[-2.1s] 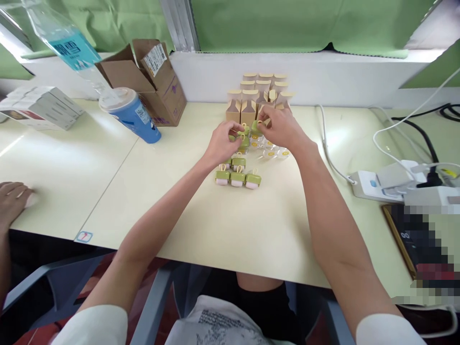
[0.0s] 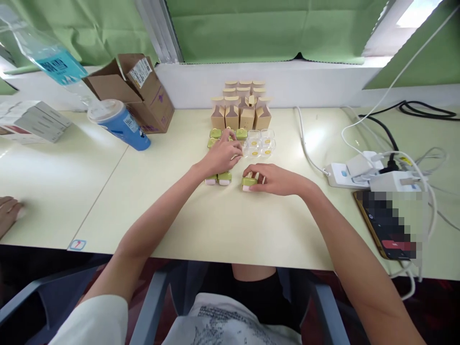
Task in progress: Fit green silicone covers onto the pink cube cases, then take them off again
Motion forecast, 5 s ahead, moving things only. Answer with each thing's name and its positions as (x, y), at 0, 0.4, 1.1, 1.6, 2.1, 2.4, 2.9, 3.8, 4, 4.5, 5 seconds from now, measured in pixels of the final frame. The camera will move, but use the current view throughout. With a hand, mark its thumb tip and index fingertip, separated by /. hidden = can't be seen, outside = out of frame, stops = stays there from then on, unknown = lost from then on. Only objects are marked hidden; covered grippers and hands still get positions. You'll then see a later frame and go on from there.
green cover with pink insert: (249, 183) (276, 154) (271, 162) (269, 160) (268, 161) (259, 168) (254, 167) (255, 170) (259, 172) (261, 126) (242, 139)
clear plastic cube case: (244, 149) (249, 156) (256, 180) (250, 180) (253, 179) (249, 178) (251, 175) (253, 177) (257, 179) (259, 134) (242, 144)
left hand: (240, 156)/(242, 160) (253, 175)/(257, 171) (257, 187)/(260, 173) (259, 188)/(258, 169) (258, 185)/(259, 161) (257, 184)/(255, 159) (251, 180)/(248, 158) (252, 184)/(250, 163) (257, 186)/(255, 164) (250, 193)/(263, 190) (253, 200)/(265, 200)
right hand: (245, 189)/(244, 180) (281, 157)/(280, 143) (271, 158)/(269, 155) (265, 164)/(266, 154) (272, 163)/(267, 150) (259, 173)/(258, 161) (251, 186)/(251, 157) (250, 186)/(255, 164) (257, 186)/(255, 155) (252, 142)/(255, 120) (238, 148)/(236, 135)

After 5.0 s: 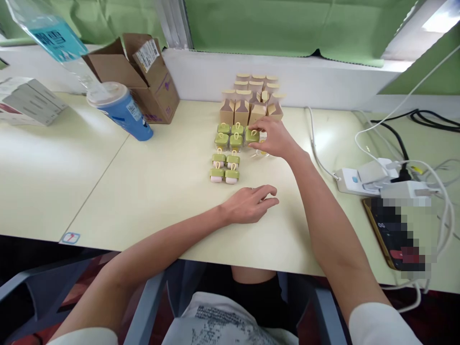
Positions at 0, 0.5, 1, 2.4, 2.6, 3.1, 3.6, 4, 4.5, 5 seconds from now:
clear plastic cube case: (264, 139) (264, 139) (264, 139) (256, 166) (255, 167) (255, 167) (260, 166) (255, 165) (253, 166) (252, 167)
clear plastic cube case: (278, 139) (278, 139) (278, 139) (278, 139) (277, 141) (275, 144) (277, 173) (272, 174) (276, 175) (278, 170)
clear plastic cube case: (263, 150) (264, 149) (264, 148) (262, 179) (258, 179) (258, 179) (260, 182) (253, 186) (250, 189) (250, 189)
clear plastic cube case: hidden hidden hidden hidden hidden (278, 154) (284, 187) (276, 189) (289, 195) (289, 195)
left hand: (260, 201)/(274, 202) (261, 201)/(273, 203) (262, 202)/(272, 203) (270, 204)/(273, 209) (268, 203)/(271, 209) (253, 168)/(260, 163) (257, 188)/(255, 174) (250, 190)/(247, 176) (251, 182)/(254, 178) (254, 175)/(253, 171)
right hand: (247, 145)/(246, 132) (243, 147)/(245, 135) (257, 138)/(263, 136) (267, 168)/(263, 173) (264, 162)/(264, 162) (271, 146)/(272, 142) (276, 188)/(276, 177) (273, 189)/(278, 175) (280, 177)/(273, 168) (286, 172)/(279, 171)

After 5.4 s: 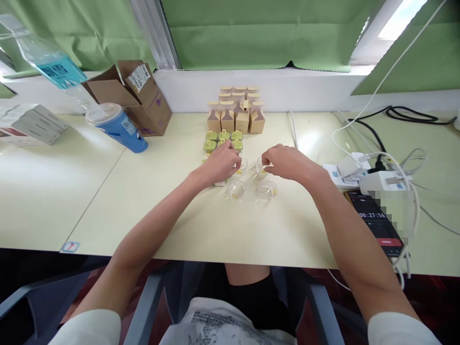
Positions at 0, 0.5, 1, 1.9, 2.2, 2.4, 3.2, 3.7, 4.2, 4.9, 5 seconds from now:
green cover with pink insert: (207, 162) (207, 162) (207, 162) (207, 162) (209, 164) (208, 165) (226, 156) (247, 138) (253, 135) (239, 161) (240, 161)
left hand: (235, 165)/(237, 171) (233, 179)/(236, 187) (234, 174)/(237, 181) (208, 158)/(207, 157) (209, 172)/(206, 162) (208, 168)/(203, 162) (234, 158)/(231, 140) (241, 145)/(236, 133) (230, 128)/(229, 123) (227, 131)/(226, 127) (227, 132)/(227, 128)
right hand: (271, 167)/(266, 170) (279, 177)/(273, 184) (279, 178)/(272, 184) (271, 163)/(267, 164) (269, 156)/(264, 156) (267, 154)/(263, 155) (226, 166)/(220, 138) (242, 146)/(242, 130) (246, 145)/(245, 127) (239, 168)/(233, 160) (239, 168)/(233, 160)

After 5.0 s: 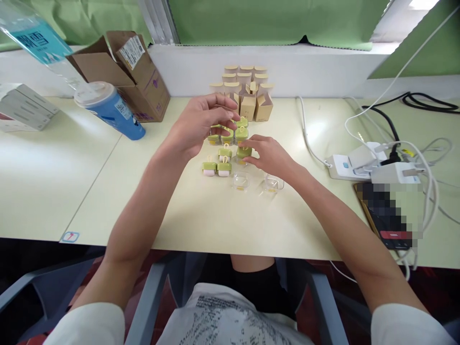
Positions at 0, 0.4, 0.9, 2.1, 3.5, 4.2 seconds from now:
green cover with pink insert: (244, 150) (244, 153) (257, 109) (259, 121) (255, 122) (255, 122)
green cover with pink insert: (225, 153) (225, 153) (225, 153) (225, 153) (224, 154) (255, 105)
clear plastic cube case: (243, 158) (244, 159) (254, 119) (258, 127) (253, 129) (253, 129)
left hand: (235, 116)/(234, 112) (238, 124)/(236, 119) (260, 135)/(253, 106) (203, 120)/(200, 112) (190, 110)/(194, 101) (238, 79)/(260, 92)
right hand: (244, 158)/(237, 149) (245, 160)/(237, 152) (255, 124)/(258, 91) (258, 131)/(260, 118) (222, 151)/(221, 156) (254, 106)/(253, 90)

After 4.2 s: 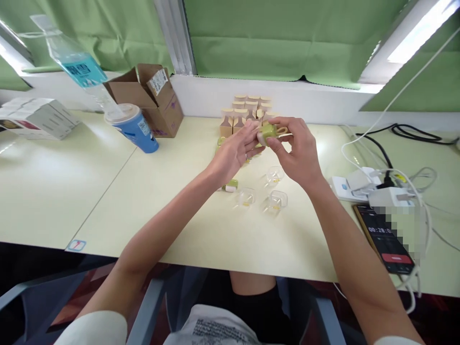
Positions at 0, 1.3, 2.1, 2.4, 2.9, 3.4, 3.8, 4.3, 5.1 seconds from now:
green cover with pink insert: (267, 133) (283, 148) (280, 167) (277, 169) (265, 166) (267, 151) (264, 148) (265, 144) (267, 148)
clear plastic cube case: (275, 175) (275, 175) (275, 175) (275, 175) (258, 172) (256, 159) (257, 153) (261, 153) (266, 154)
left hand: (255, 115)/(271, 123) (259, 140)/(258, 141) (259, 144)/(259, 144) (260, 158)/(262, 154) (260, 182)/(258, 174) (259, 169)/(256, 157) (265, 165)/(257, 150) (271, 150)/(258, 145) (275, 143)/(259, 146)
right hand: (266, 134)/(264, 120) (279, 156)/(277, 143) (281, 172)/(272, 166) (277, 173)/(269, 167) (262, 172)/(257, 166) (260, 157)/(256, 145) (262, 153)/(255, 143) (262, 148)/(263, 132) (247, 161)/(254, 140)

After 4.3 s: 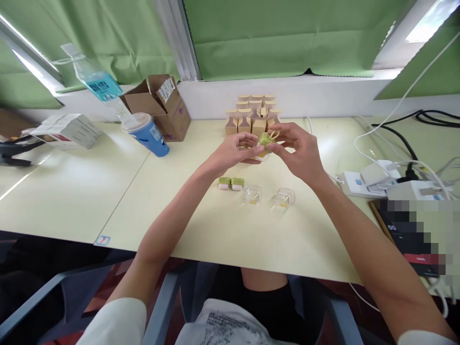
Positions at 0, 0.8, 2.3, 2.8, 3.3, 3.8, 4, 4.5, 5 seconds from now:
green cover with pink insert: (266, 142) (268, 145) (293, 130) (279, 143) stops
green cover with pink insert: (238, 184) (238, 184) (238, 184) (238, 184) (238, 184) (238, 184) (236, 183) (262, 141) (273, 137)
clear plastic cube case: (262, 150) (268, 152) (291, 136) (279, 149) stops
left hand: (271, 147)/(260, 143) (274, 140)/(260, 145) (233, 138)/(231, 128) (233, 150)/(226, 140) (231, 151)/(227, 141) (221, 134)/(217, 124) (223, 135)/(220, 125) (253, 136)/(250, 130) (266, 134)/(256, 124)
right hand: (263, 146)/(264, 130) (249, 159)/(255, 139) (282, 142)/(287, 122) (274, 153)/(276, 139) (271, 152)/(276, 136) (236, 177)/(232, 166) (235, 187)/(230, 178) (260, 143)/(261, 132) (265, 144)/(269, 128)

